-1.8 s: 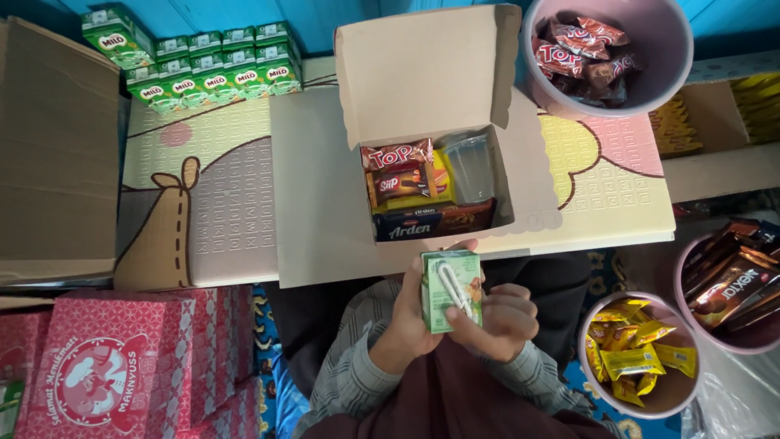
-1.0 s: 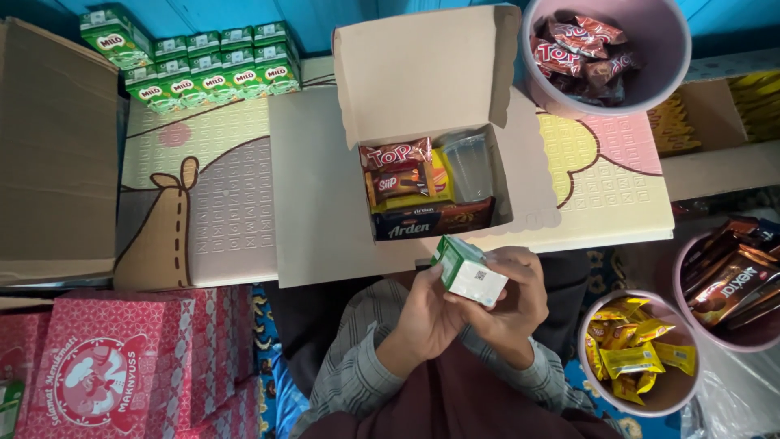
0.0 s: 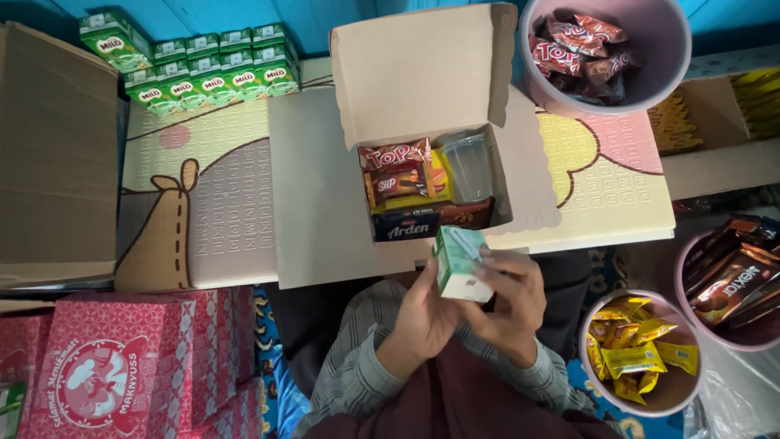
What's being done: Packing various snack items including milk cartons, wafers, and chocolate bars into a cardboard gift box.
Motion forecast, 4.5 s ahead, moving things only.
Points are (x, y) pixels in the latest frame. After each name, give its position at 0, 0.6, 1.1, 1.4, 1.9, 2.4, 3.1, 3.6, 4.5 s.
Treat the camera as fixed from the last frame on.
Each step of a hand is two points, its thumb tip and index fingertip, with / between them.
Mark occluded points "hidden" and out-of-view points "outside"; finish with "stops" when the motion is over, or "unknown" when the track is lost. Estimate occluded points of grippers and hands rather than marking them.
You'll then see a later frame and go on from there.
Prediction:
green Milo milk carton: (463, 263) (436, 264) (435, 269) (443, 275) (448, 274) (445, 258) (453, 169) (439, 169) (441, 177)
left hand: (430, 262)/(461, 250) (417, 256)/(439, 226) (418, 263)/(432, 227) (416, 274)/(435, 244) (415, 269)/(438, 237) (444, 266)/(428, 228) (437, 197)/(446, 137) (437, 202)/(439, 142) (424, 186)/(432, 149)
right hand: (453, 295)/(477, 272) (446, 296)/(432, 297) (452, 313)/(444, 305) (437, 311)/(460, 293) (450, 295)/(464, 291) (467, 258)/(467, 250) (448, 176)/(474, 144) (448, 159)/(459, 156) (449, 172)/(453, 152)

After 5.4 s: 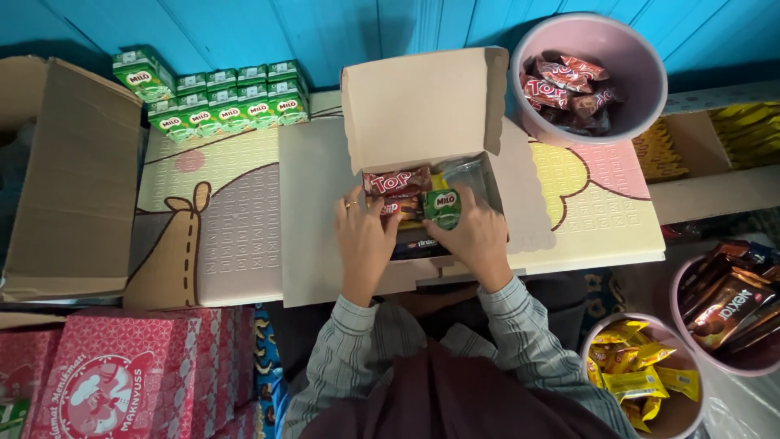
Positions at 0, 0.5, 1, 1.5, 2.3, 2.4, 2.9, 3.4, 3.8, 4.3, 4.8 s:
left hand: (401, 217)/(383, 200) (402, 224)/(386, 202) (408, 223)/(385, 201) (404, 215)/(393, 192) (407, 222)/(398, 194) (412, 225)/(406, 196) (412, 225)/(404, 192) (392, 245)/(355, 206) (406, 253)/(366, 210) (402, 252)/(362, 214) (404, 259)/(364, 213)
right hand: (426, 227)/(456, 189) (427, 222)/(458, 186) (428, 224)/(459, 186) (428, 220)/(459, 188) (428, 227)/(456, 187) (428, 226)/(457, 187) (422, 227)/(457, 186) (494, 207)/(501, 187) (494, 218)/(494, 197) (459, 250)/(494, 194) (460, 251)/(494, 193)

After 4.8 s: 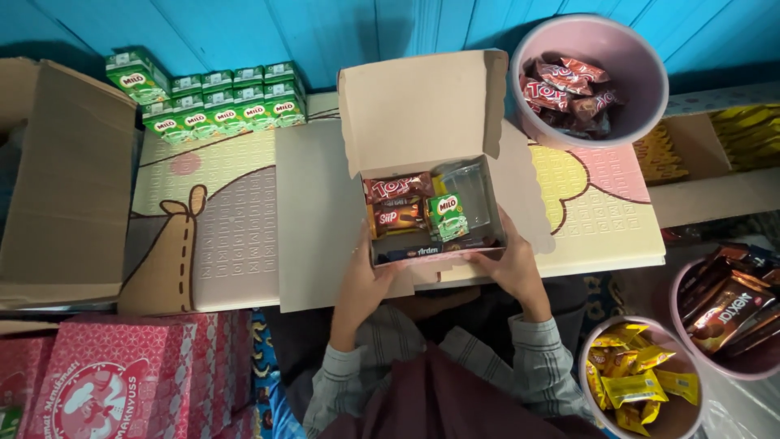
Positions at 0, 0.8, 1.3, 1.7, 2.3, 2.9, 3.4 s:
pink cardboard gift box: (430, 196) (433, 195) (434, 196) (438, 199) (442, 216) (438, 227) (430, 228)
left hand: (403, 265)/(363, 219) (363, 164)/(345, 160) (358, 170)/(346, 163) (359, 178)/(348, 167) (373, 205)/(365, 181) (353, 255)/(351, 208) (386, 296)/(365, 253)
right hand: (460, 257)/(493, 198) (498, 151)/(500, 137) (501, 154)/(499, 145) (505, 162)/(501, 155) (498, 187)/(498, 166) (506, 214)/(499, 193) (503, 281)/(513, 233)

